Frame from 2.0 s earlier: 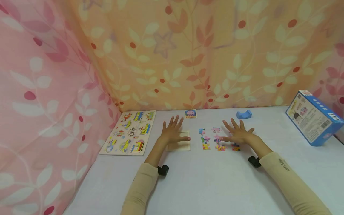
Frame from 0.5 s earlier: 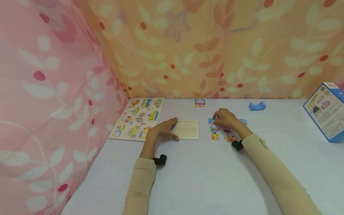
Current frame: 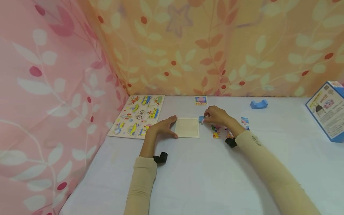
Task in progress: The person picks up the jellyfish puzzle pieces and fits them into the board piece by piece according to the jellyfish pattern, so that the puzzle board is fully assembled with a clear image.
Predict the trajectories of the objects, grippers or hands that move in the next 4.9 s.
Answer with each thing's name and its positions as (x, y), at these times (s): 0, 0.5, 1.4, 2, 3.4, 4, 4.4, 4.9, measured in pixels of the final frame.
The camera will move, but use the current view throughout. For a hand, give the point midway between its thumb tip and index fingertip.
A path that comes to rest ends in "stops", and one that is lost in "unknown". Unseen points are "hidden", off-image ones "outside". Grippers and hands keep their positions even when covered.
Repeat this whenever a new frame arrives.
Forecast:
blue corner jigsaw piece with pink patch: (202, 119) (183, 122) stops
pink jellyfish-head edge jigsaw piece: (228, 119) (228, 119) (228, 119) hidden (227, 118) (203, 118) (188, 120) (185, 121)
right hand: (204, 120) (186, 122) (182, 120) (197, 108) (230, 118) (205, 118) (191, 120) (187, 120)

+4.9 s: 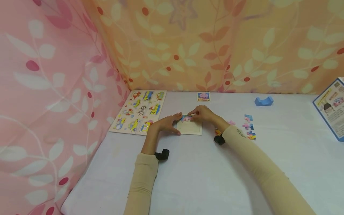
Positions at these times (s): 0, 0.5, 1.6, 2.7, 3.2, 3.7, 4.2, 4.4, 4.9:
blue corner jigsaw piece: (249, 118) (249, 118) (249, 118) (249, 118) (249, 119) (249, 119) (227, 115) (210, 118) (198, 119)
right hand: (189, 117) (188, 118) (188, 117) (250, 116) (253, 119) (252, 119) (230, 115) (214, 118) (200, 119)

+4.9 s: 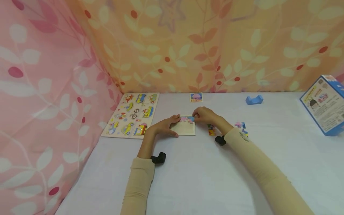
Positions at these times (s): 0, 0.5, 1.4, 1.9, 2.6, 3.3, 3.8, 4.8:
green and pink edge jigsaw piece: hidden hidden hidden hidden (211, 124) (211, 123) (207, 119) (177, 124)
right hand: (193, 119) (189, 119) (189, 119) (193, 117) (215, 123) (213, 123) (208, 119) (178, 124)

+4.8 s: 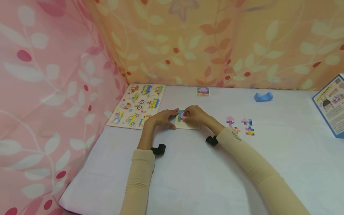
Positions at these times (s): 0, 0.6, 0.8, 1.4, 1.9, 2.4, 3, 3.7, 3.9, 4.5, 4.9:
pink and dark blue interior jigsaw piece: (231, 121) (231, 121) (231, 121) (231, 121) (231, 121) (231, 121) (231, 120) (231, 119) (231, 118) (231, 118) (222, 114)
right hand: (183, 118) (182, 119) (182, 119) (181, 119) (183, 118) (205, 108) (232, 119) (232, 118) (233, 118) (233, 117) (224, 115)

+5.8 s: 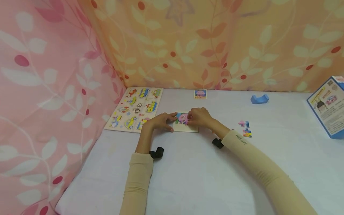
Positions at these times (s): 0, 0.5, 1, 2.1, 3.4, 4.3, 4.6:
pink and blue edge jigsaw piece: (244, 124) (244, 124) (244, 124) (244, 124) (243, 121) (201, 116) (193, 120)
right hand: (187, 121) (184, 122) (184, 122) (235, 112) (247, 122) (204, 117) (196, 120)

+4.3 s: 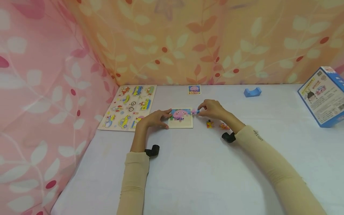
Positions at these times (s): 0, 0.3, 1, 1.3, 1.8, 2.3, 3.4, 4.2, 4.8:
pink and blue edge jigsaw piece: (195, 112) (188, 117) (187, 117) (187, 117) (186, 117) (187, 118) (187, 118) hidden hidden
yellow and orange corner jigsaw piece: (210, 125) (210, 125) (210, 125) (210, 125) (210, 125) (210, 125) (210, 125) (185, 120) (174, 123)
right hand: (198, 113) (191, 117) (184, 118) (185, 118) (185, 117) (208, 119) (213, 126) (187, 120) (176, 123)

